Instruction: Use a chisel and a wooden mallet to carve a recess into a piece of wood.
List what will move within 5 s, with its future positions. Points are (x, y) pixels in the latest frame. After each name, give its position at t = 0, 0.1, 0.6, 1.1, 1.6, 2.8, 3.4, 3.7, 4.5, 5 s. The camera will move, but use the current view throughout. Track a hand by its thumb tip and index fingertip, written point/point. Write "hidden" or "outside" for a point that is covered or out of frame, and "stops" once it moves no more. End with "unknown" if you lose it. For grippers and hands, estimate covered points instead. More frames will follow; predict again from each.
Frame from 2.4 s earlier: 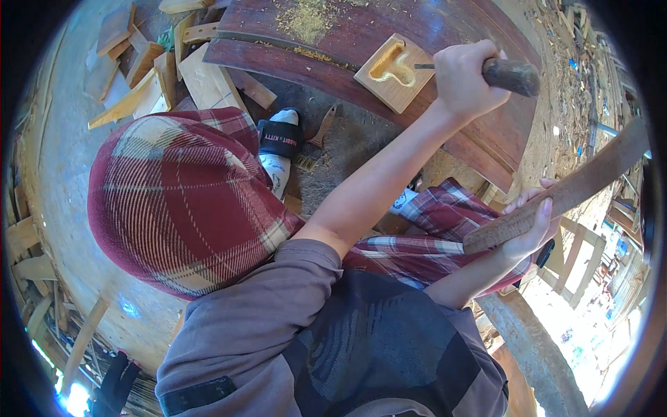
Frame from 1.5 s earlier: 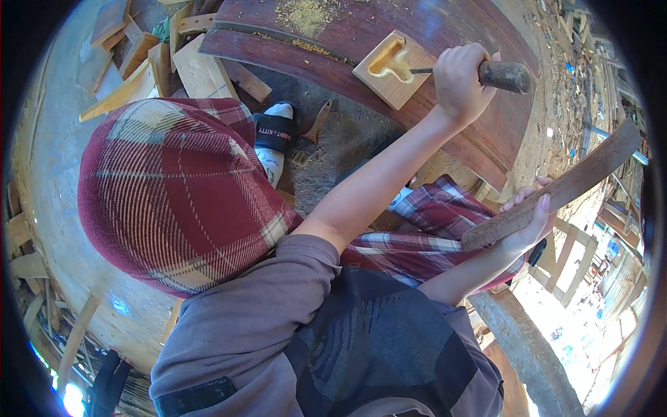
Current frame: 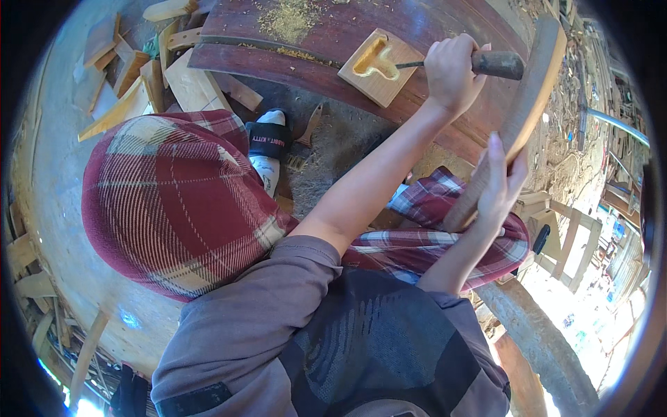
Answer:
chisel with dark handle: (479, 63) (474, 57) (470, 63) (476, 68) (476, 69) (470, 73) (466, 79) (468, 89) (475, 79) (465, 73)
long wooden stick mallet: (518, 127) (518, 131) (552, 161) (539, 149) (538, 148) (543, 151) (513, 129) (518, 131) (539, 148) (539, 147)
left hand: (489, 53)/(473, 54) (486, 48)/(470, 49) (481, 53)/(464, 55) (492, 60)/(472, 63) (491, 58)/(473, 63) (482, 65)/(467, 66) (482, 71)/(465, 75) (480, 77)/(466, 82) (489, 64)/(472, 70) (479, 62)/(462, 68)
right hand: (505, 139)/(508, 143) (491, 140)/(502, 144) (530, 161)/(528, 151) (514, 158)/(516, 153) (512, 158)/(516, 153) (513, 166)/(517, 156) (494, 152)/(504, 149) (487, 146)/(504, 140) (513, 161)/(514, 155) (509, 161)/(514, 154)

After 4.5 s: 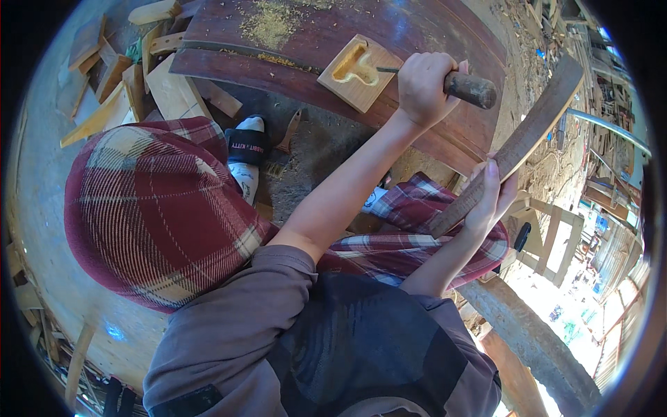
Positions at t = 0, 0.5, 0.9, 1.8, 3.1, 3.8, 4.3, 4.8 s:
long wooden stick mallet: (518, 149) (517, 149) (522, 151) (501, 130) (524, 149) (526, 151) (532, 165) (494, 128)
right hand: (492, 163)/(493, 156) (488, 163)/(492, 156) (489, 167)/(495, 157) (459, 152)/(486, 152) (495, 161)/(503, 155) (491, 163)/(506, 155) (485, 166)/(506, 159) (455, 146)/(476, 146)

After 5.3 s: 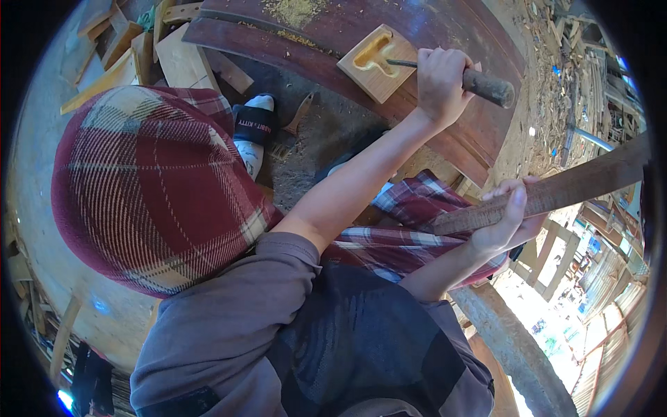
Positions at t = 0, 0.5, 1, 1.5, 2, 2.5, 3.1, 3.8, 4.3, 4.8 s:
chisel with dark handle: (471, 80) (478, 88) (476, 89) (477, 85) (475, 82) (488, 77) (477, 68) (475, 84) (465, 83) (456, 55)
long wooden stick mallet: (552, 194) (536, 171) (533, 164) (536, 164) (537, 163) (529, 160) (546, 161) (525, 159) (502, 146) (533, 161)
left hand: (480, 71)/(469, 72) (488, 77)/(477, 79) (491, 82)/(478, 85) (491, 75)/(478, 80) (489, 72)/(476, 76) (498, 69)/(484, 71) (482, 74)/(475, 65) (491, 79)/(476, 80) (479, 83)/(468, 77) (473, 63)/(460, 61)
right hand: (521, 190)/(527, 174) (506, 171)/(513, 168) (503, 166)/(514, 163) (502, 168)/(510, 166) (500, 169)/(511, 167) (494, 157)/(503, 163) (519, 157)/(516, 159) (497, 158)/(503, 159) (481, 152)/(491, 157) (503, 166)/(507, 155)

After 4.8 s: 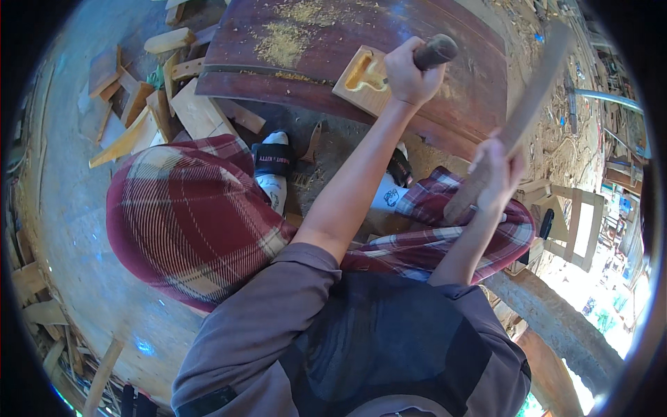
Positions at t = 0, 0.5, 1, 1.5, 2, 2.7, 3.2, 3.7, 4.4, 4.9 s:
chisel with dark handle: (424, 57) (448, 81) (451, 111) (324, 60) (354, 29) (341, 34) (358, 45) (342, 59) (392, 2) hidden
long wooden stick mallet: (516, 127) (488, 123) (508, 137) (489, 137) (499, 140) (502, 144) (488, 141) (481, 135) (495, 136) (609, 208)
wood block with carved recess: (365, 81) (365, 81) (365, 81) (361, 80) (387, 45) (384, 55) (373, 87) (368, 86) (422, 47) (538, 12)
left hand: (441, 59)/(429, 61) (458, 84)/(448, 79) (449, 113)/(453, 106) (347, 71)/(320, 60) (373, 46)/(356, 23) (368, 43)/(348, 41) (371, 61)/(355, 49) (352, 75)/(337, 65) (412, 22)/outside unknown
right hand: (488, 140)/(493, 131) (465, 138)/(472, 145) (491, 142)/(491, 149) (472, 140)/(479, 145) (479, 141)/(486, 148) (484, 142)/(488, 149) (472, 142)/(480, 145) (464, 140)/(473, 147) (475, 143)/(490, 149) (592, 221)/(599, 205)

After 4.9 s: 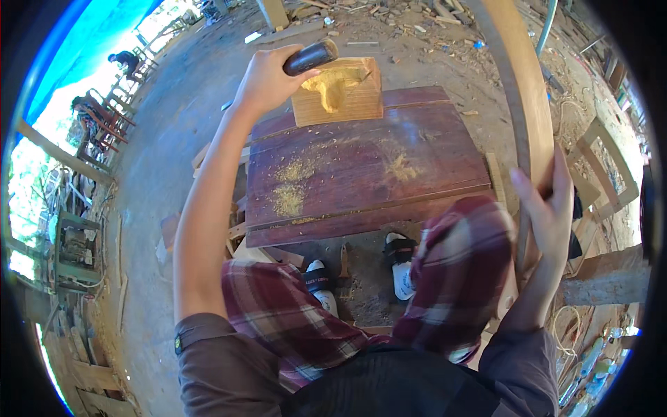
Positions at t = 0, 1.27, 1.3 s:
chisel with dark handle: (295, 65) (209, 182) (210, 181)
long wooden stick mallet: (534, 130) (399, 152) (406, 162)
wood block with carved recess: (338, 92) (317, 245) (317, 245)
left hand: (319, 73)/(305, 52) (231, 165)/(230, 168) (228, 167)/(228, 171)
right hand: (515, 167)/(533, 140) (388, 177)/(399, 158) (378, 174)/(386, 153)

